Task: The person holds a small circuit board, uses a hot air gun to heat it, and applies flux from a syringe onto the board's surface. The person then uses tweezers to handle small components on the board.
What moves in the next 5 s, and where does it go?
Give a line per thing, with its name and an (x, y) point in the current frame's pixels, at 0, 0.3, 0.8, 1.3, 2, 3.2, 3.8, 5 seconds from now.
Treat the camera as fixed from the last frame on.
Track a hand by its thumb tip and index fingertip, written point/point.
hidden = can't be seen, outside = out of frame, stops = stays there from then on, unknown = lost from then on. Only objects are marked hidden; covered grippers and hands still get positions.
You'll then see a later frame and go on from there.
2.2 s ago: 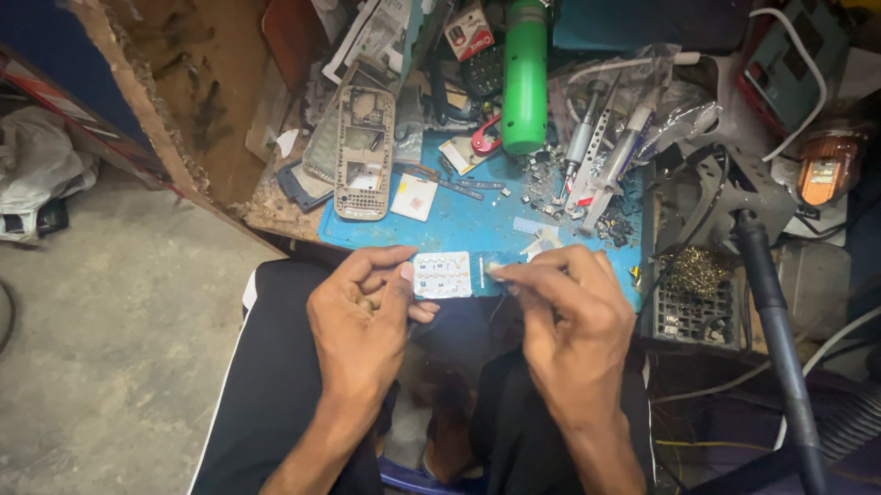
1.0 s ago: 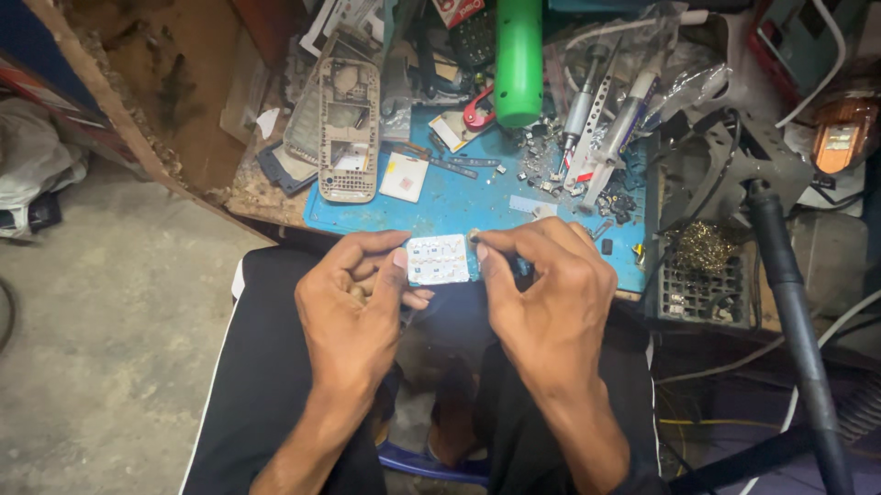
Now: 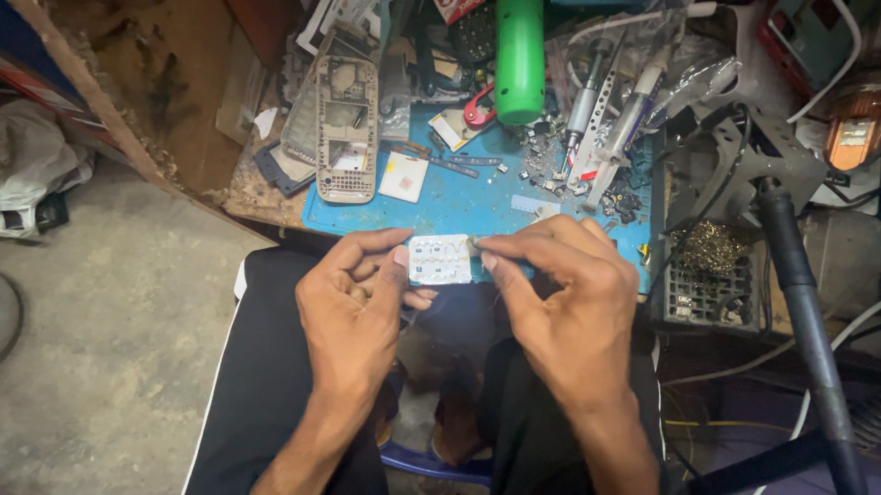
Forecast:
blue phone circuit board with white keypad: (449, 260) (444, 261) (445, 261) (468, 258) (469, 250) (475, 245) (478, 241) (462, 219)
small beige wiping scrap: (474, 246) (470, 247) (478, 236) (565, 196) (554, 160) (597, 54) (610, 98) (610, 98)
right hand: (493, 261)/(490, 240) (480, 260)/(489, 245) (487, 243)/(496, 237) (576, 213)/(590, 199) (578, 190)/(572, 159) (582, 135)/(601, 53) (582, 216)/(581, 192) (539, 292)/(536, 280)

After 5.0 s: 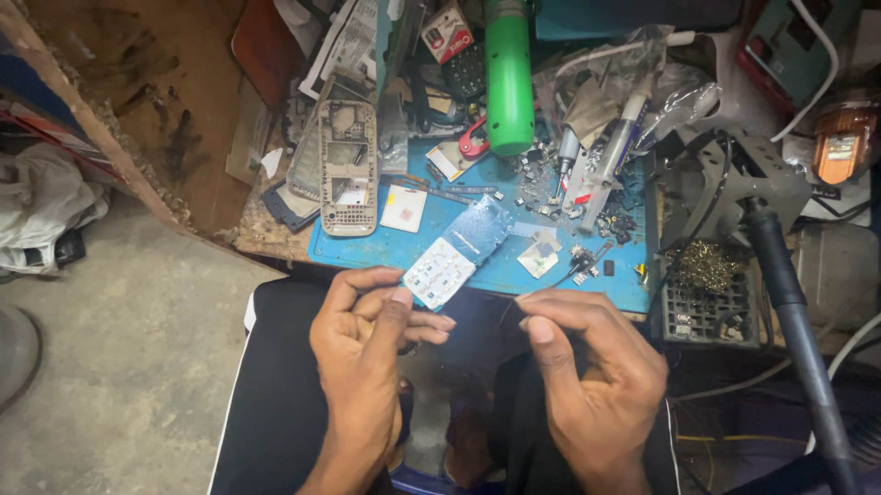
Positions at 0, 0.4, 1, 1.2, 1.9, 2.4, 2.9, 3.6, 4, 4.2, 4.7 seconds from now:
purple flux syringe: (614, 154) (614, 154) (614, 154) (614, 154) (614, 154) (614, 154) (614, 154) (614, 154) (642, 143) (628, 144) (490, 277)
left hand: (403, 289)/(401, 276) (418, 284)/(405, 270) (499, 359)/(491, 329) (508, 360)/(506, 339) (472, 331)/(460, 314) (420, 294)/(420, 274) (383, 261)/(365, 217) (623, 192)/(576, 194) (637, 180)/(590, 165) (607, 195)/(575, 183) (492, 317)/(505, 319)
right hand: (536, 316)/(533, 305) (479, 354)/(473, 340) (492, 343)/(506, 288) (484, 341)/(501, 290) (529, 364)/(468, 335) (524, 350)/(523, 320) (493, 343)/(476, 309) (499, 346)/(491, 343) (496, 349)/(492, 338) (492, 346)/(488, 343) (520, 425)/(534, 292)

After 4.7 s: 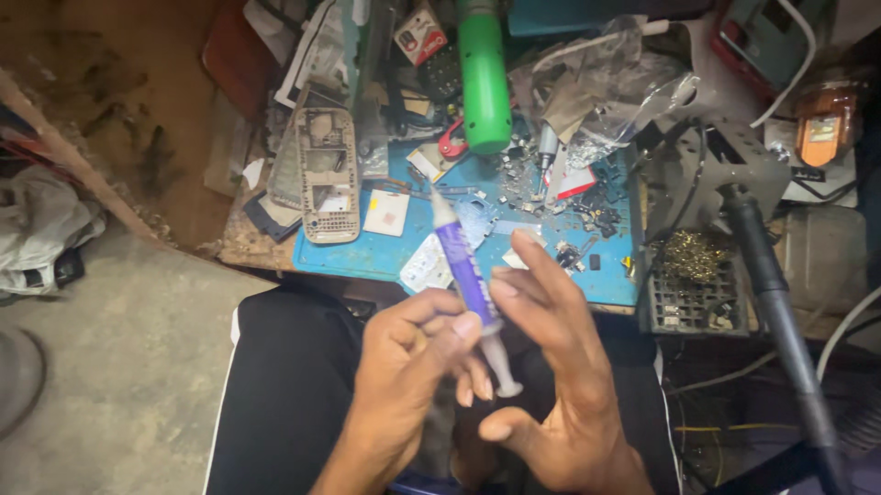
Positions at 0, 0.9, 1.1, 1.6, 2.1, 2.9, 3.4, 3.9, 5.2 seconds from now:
blue phone circuit board with white keypad: (438, 253) (438, 253) (438, 253) (438, 253) (438, 253) (438, 257) (444, 253) (466, 271) (463, 270)
purple flux syringe: (468, 282) (489, 323) (469, 340) (477, 334) (560, 310) (558, 307) (556, 305) (561, 316) (538, 333)
left hand: (472, 323)/(487, 323) (496, 358)/(480, 358) (441, 303)/(403, 277) (447, 310)/(400, 234) (382, 269)/(389, 279) (403, 288)/(402, 284) (431, 306)/(413, 285) (469, 322)/(466, 317) (484, 321)/(432, 240)
right hand: (491, 434)/(508, 297) (520, 494)/(487, 306) (551, 482)/(479, 328) (549, 468)/(481, 343) (762, 414)/(577, 342) (724, 370)/(584, 329) (726, 371)/(582, 335) (727, 397)/(576, 349) (669, 403)/(548, 387)

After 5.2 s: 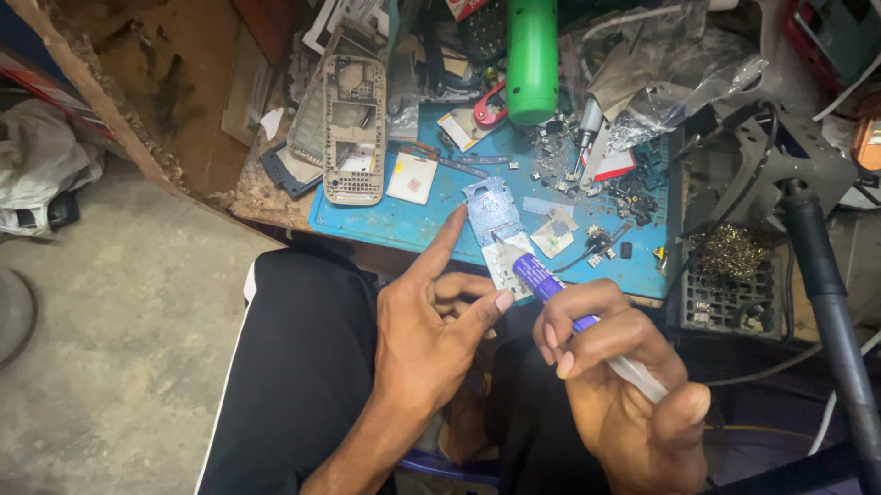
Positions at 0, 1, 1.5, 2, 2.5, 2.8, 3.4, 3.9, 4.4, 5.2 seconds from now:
purple flux syringe: (571, 313) (564, 312) (568, 311) (566, 314) (571, 312) (558, 318) (552, 318) (581, 310) (556, 318) (576, 313)
right hand: (715, 395)/(574, 371) (698, 398)/(570, 387) (703, 407)/(576, 385) (701, 413)/(567, 384) (703, 409)/(567, 381) (685, 414)/(560, 389) (670, 416)/(551, 391) (710, 413)/(578, 376) (682, 429)/(552, 386) (695, 417)/(565, 375)

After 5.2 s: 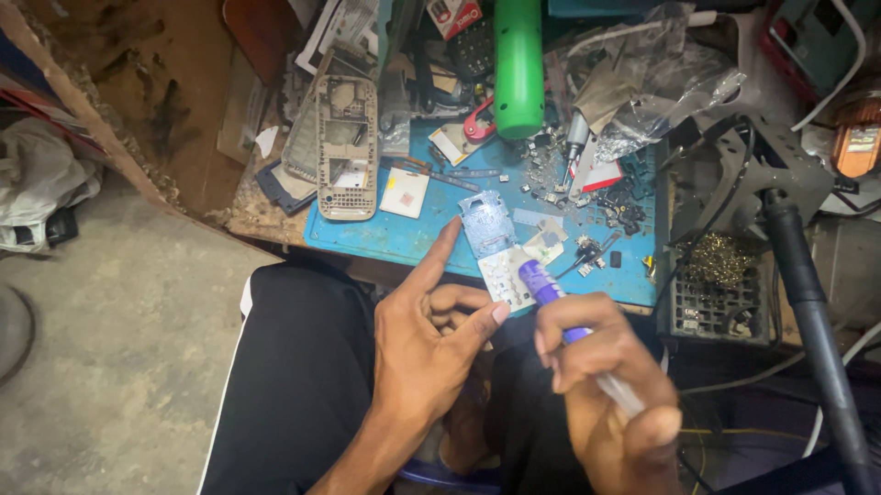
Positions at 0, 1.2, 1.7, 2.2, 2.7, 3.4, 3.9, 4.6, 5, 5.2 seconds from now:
purple flux syringe: (564, 320) (558, 323) (566, 322) (539, 333) (567, 324) (569, 320) (549, 331) (550, 326) (565, 321) (555, 322)
right hand: (679, 422)/(556, 382) (668, 421)/(553, 388) (675, 424)/(554, 380) (657, 443)/(537, 395) (686, 421)/(561, 380) (693, 410)/(570, 380) (684, 433)/(555, 395) (680, 425)/(556, 379) (684, 417)/(559, 375) (678, 428)/(557, 377)

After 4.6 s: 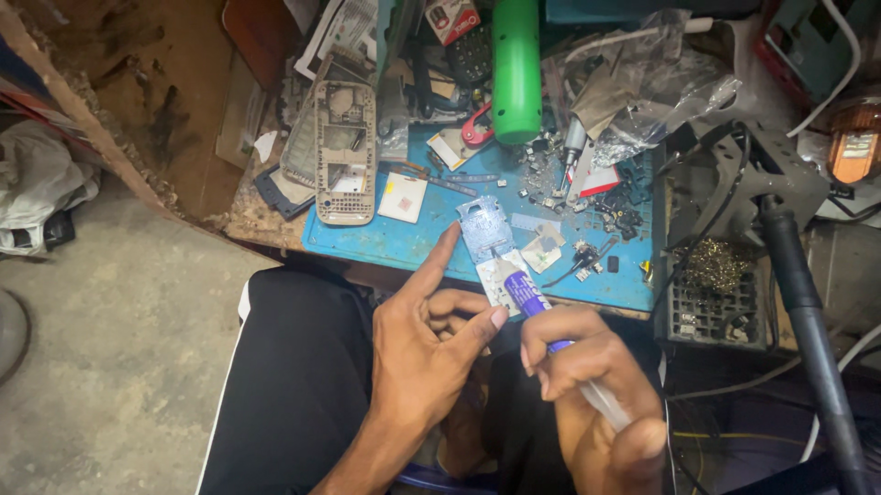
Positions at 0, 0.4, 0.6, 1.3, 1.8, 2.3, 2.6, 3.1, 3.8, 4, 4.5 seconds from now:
purple flux syringe: (548, 330) (562, 325) (553, 327) (560, 329) (557, 327) (554, 328) (565, 326) stops
right hand: (677, 431)/(553, 383) (681, 423)/(557, 379) (674, 434)/(555, 381) (685, 436)/(559, 379) (685, 424)/(557, 377) (686, 430)/(558, 376) (696, 426)/(564, 373) (691, 430)/(562, 375) (695, 416)/(569, 382) (694, 412)/(573, 385) (691, 416)/(570, 379)

